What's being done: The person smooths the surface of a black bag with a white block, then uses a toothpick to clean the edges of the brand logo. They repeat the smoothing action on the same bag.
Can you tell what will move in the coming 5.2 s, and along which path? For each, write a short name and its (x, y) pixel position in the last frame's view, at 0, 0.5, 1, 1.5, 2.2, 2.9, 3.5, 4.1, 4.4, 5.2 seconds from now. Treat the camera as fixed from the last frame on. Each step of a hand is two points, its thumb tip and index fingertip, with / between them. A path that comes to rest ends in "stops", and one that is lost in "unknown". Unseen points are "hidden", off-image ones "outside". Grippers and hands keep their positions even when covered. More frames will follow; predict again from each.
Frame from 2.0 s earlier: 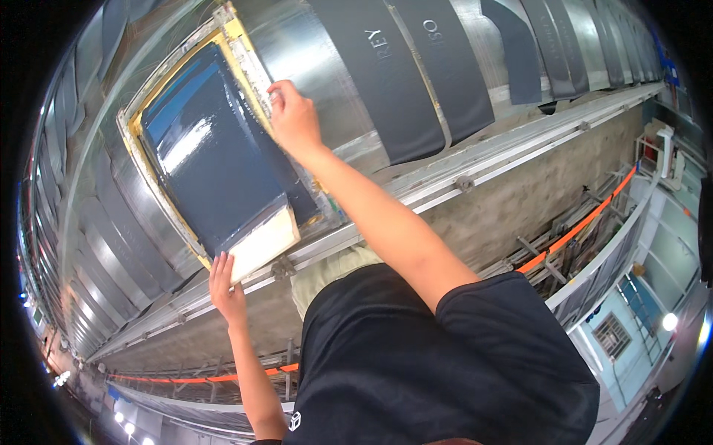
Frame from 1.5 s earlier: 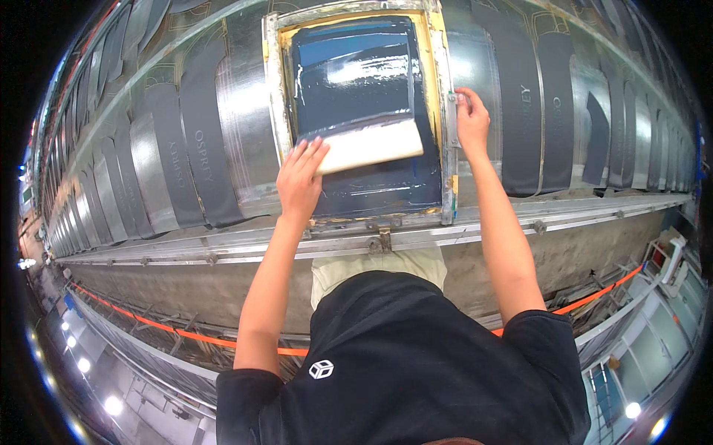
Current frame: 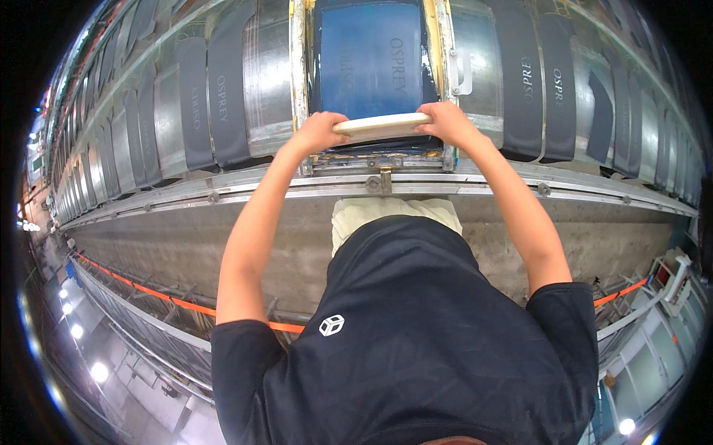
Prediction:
pale wooden squeegee: (382, 127) (369, 20) (376, 89) (381, 142) (376, 12) (377, 147) (380, 16) (379, 146) (377, 127) (379, 70)
left hand: (344, 142)/(346, 128) (333, 34)/(336, 24) (329, 101)/(347, 83) (338, 154)/(348, 137) (339, 23)/(342, 13) (330, 157)/(347, 140) (338, 24)/(350, 12) (334, 154)/(349, 139) (344, 137)/(347, 125) (333, 76)/(349, 65)
right hand: (417, 132)/(418, 118) (403, 22)/(410, 11) (422, 102)/(412, 80) (421, 149)/(414, 130) (410, 14)/(408, 3) (421, 162)/(411, 137) (418, 24)/(411, 7) (422, 159)/(412, 137) (412, 130)/(414, 121) (423, 82)/(413, 61)

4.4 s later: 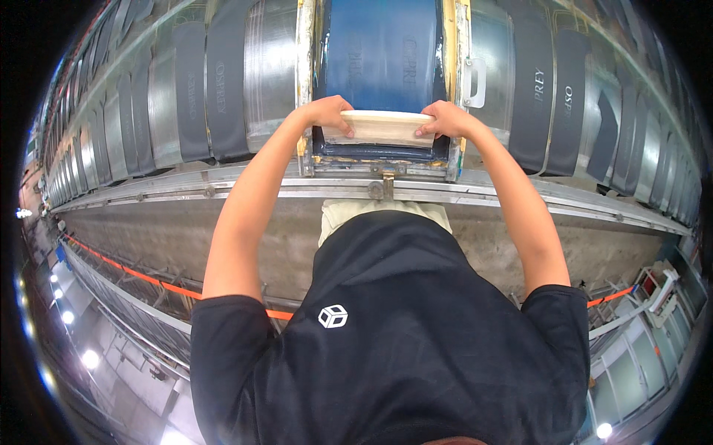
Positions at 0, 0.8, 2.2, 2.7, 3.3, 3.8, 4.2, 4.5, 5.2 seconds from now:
pale wooden squeegee: (382, 127) (390, 69) (397, 39) (383, 151) (390, 43) (386, 80) (382, 147) (382, 127) (394, 40)
left hand: (348, 135)/(351, 122) (341, 71)/(359, 61) (348, 42)/(365, 31) (338, 154)/(353, 141) (352, 52)/(353, 43) (338, 84)/(356, 71) (336, 152)/(351, 139) (348, 137)/(351, 122) (348, 44)/(362, 34)
right hand: (418, 134)/(421, 124) (434, 86)/(426, 64) (438, 51)/(431, 32) (426, 164)/(419, 146) (426, 46)/(432, 42) (432, 98)/(426, 77) (426, 164)/(420, 144) (415, 131)/(419, 125) (436, 51)/(431, 35)

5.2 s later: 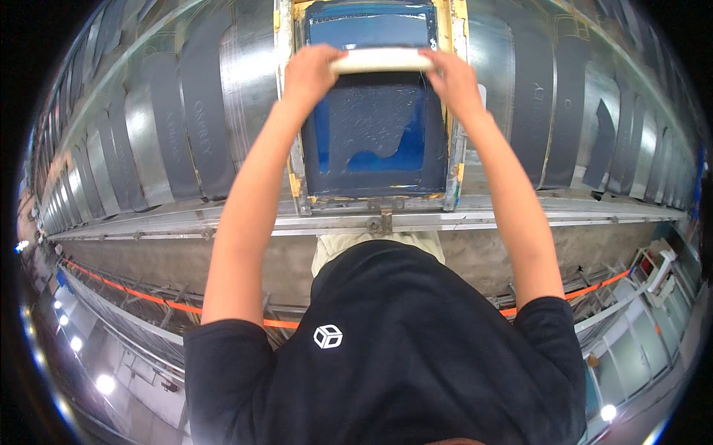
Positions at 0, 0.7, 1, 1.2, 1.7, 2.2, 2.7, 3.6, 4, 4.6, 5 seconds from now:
pale wooden squeegee: (381, 60) (380, 177) (379, 180) (352, 177) (228, 195) (219, 184) (220, 164) (207, 162) (201, 166) (201, 71) (212, 191)
blue mesh screen printing frame: (372, 98) (368, 98) (367, 94) (328, 88) (199, 124) (202, 120) (197, 129) stops
left hand: (330, 67)/(344, 55) (335, 184)/(348, 171) (336, 190)/(349, 176) (309, 192)/(317, 176) (207, 210)/(206, 200) (198, 198)/(198, 188) (199, 181)/(207, 166) (185, 172)/(188, 161) (178, 177)/(181, 165) (177, 91)/(179, 74) (189, 199)/(192, 187)
right hand: (428, 70)/(422, 52) (474, 88)/(487, 76) (471, 57)/(470, 51) (448, 47)/(448, 43) (286, 78)/(288, 72) (289, 73)/(292, 64) (244, 170)/(254, 149) (242, 169)/(228, 153) (236, 167)/(220, 152) (228, 66)/(224, 54) (248, 198)/(232, 182)

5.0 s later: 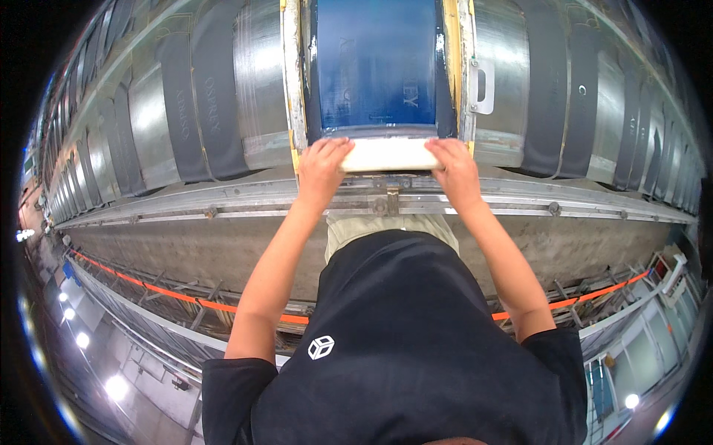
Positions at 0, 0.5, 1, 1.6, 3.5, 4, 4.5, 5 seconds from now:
pale wooden squeegee: (388, 152) (410, 121) (400, 132) outside (392, 164) (384, 131) (387, 2) (388, 160)
left hand: (336, 159)/(351, 144) (371, 139)/(376, 123) (361, 146)/(360, 127) (334, 15)/(338, 1) (347, 166)/(358, 154) (351, 145)/(351, 129) (341, 15)/(349, 0) (336, 170)/(354, 152)
right hand: (437, 168)/(429, 146) (454, 120)/(447, 107) (435, 143)/(435, 123) (419, 6)/outside (438, 173)/(430, 153) (422, 140)/(423, 129) (430, 12)/outside (436, 173)/(427, 151)

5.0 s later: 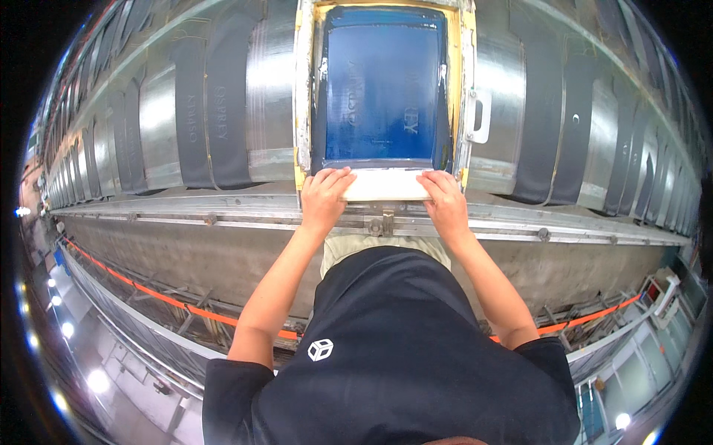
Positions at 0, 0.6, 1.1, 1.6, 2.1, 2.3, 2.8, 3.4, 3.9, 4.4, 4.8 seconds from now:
pale wooden squeegee: (385, 184) (397, 15) (394, 105) (396, 182) (393, 183) (392, 189) (386, 191) (385, 191) (380, 188) stops
blue mesh screen printing frame: (383, 100) (383, 100) (383, 100) (383, 100) (377, 94) (379, 91) (402, 93) (406, 88) (397, 87) (388, 90) (375, 84)
left hand: (336, 190)/(353, 175) (357, 23)/(360, 12) (348, 105)/(360, 95) (351, 189)/(361, 175) (369, 198)/(369, 179) (378, 210)/(379, 190) (383, 213)/(384, 193) (383, 213)/(381, 196) (375, 212)/(375, 195) (370, 202)/(378, 193) (361, 206)/(369, 191)
right hand: (429, 199)/(422, 178) (434, 24)/(432, 13) (438, 119)/(432, 98) (454, 156)/(460, 136) (500, 89)/(499, 84) (522, 101)/(518, 97) (541, 107)/(539, 116) (545, 106)/(540, 116) (539, 105)/(536, 117) (540, 101)/(540, 98) (550, 95)/(548, 89)

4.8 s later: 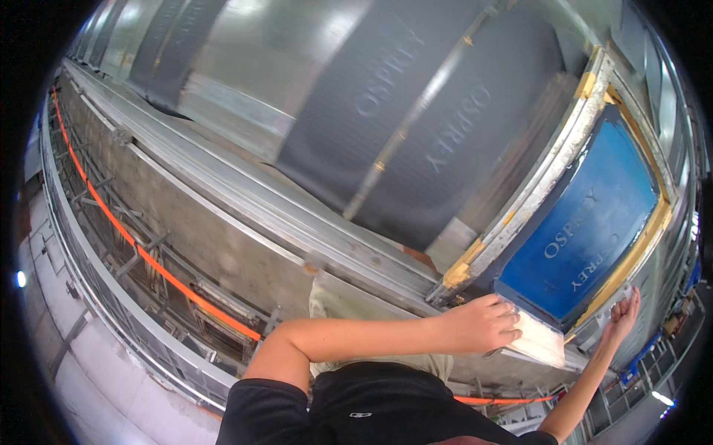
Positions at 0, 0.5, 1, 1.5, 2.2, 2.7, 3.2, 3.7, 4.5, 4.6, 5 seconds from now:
pale wooden squeegee: (528, 336) (526, 339) (525, 340) (532, 334) (524, 336) (522, 343) (534, 350) (535, 346) stops
blue mesh screen printing frame: (579, 222) (589, 235) (591, 231) (591, 227) (590, 244) (593, 243) stops
left hand: (501, 338)/(518, 329) (503, 331)/(518, 324) (496, 341)/(517, 332) (499, 347)/(521, 330) (494, 344)/(516, 332) (484, 341)/(518, 325) (497, 355)/(522, 343) (498, 360)/(520, 345) (498, 359)/(517, 346) (498, 359)/(517, 346) (506, 358)/(524, 343)
right hand: (636, 297)/(635, 287) (623, 311)/(622, 302) (618, 320)/(618, 310) (616, 324)/(616, 314) (615, 344)/(617, 334) (613, 340)/(614, 327) (608, 347)/(606, 336) stops

